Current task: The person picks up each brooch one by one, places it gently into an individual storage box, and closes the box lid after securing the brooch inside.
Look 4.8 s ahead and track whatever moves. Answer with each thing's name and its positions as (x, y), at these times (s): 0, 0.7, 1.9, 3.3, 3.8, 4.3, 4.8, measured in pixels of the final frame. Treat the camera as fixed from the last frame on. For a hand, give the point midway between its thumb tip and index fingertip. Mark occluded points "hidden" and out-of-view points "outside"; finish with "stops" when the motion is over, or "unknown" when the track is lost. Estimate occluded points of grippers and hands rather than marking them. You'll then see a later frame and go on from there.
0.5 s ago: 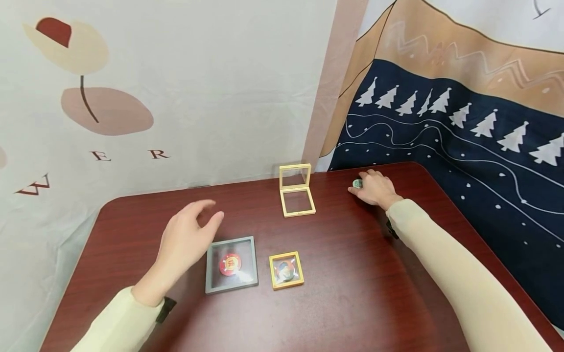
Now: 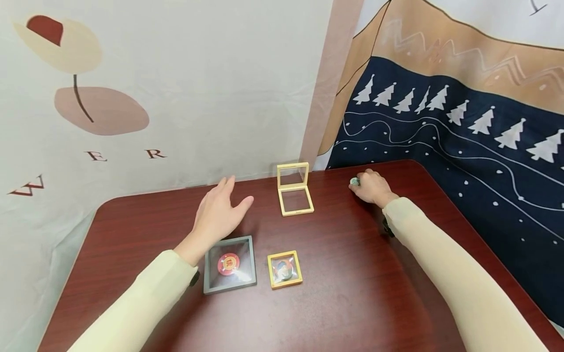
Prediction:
round green brooch: (355, 182) (355, 182) (357, 176) (332, 193) (324, 211) (318, 218) (315, 221)
pale yellow hinged display box: (294, 193) (294, 193) (300, 194) (312, 210) stops
left hand: (233, 187) (271, 190) (281, 213) (293, 230) stops
right hand: (348, 182) (348, 182) (348, 178) (320, 194) (311, 212) (306, 220) (305, 219)

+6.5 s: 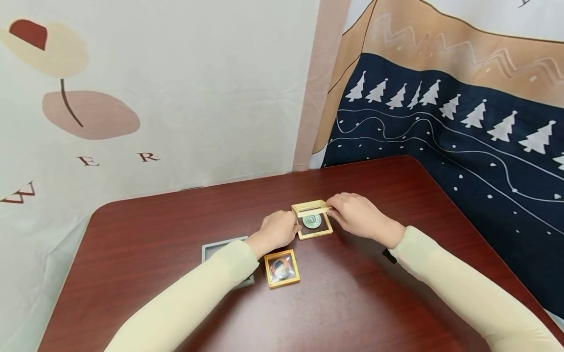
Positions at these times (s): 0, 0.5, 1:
right hand: (320, 210) (321, 223) (323, 230)

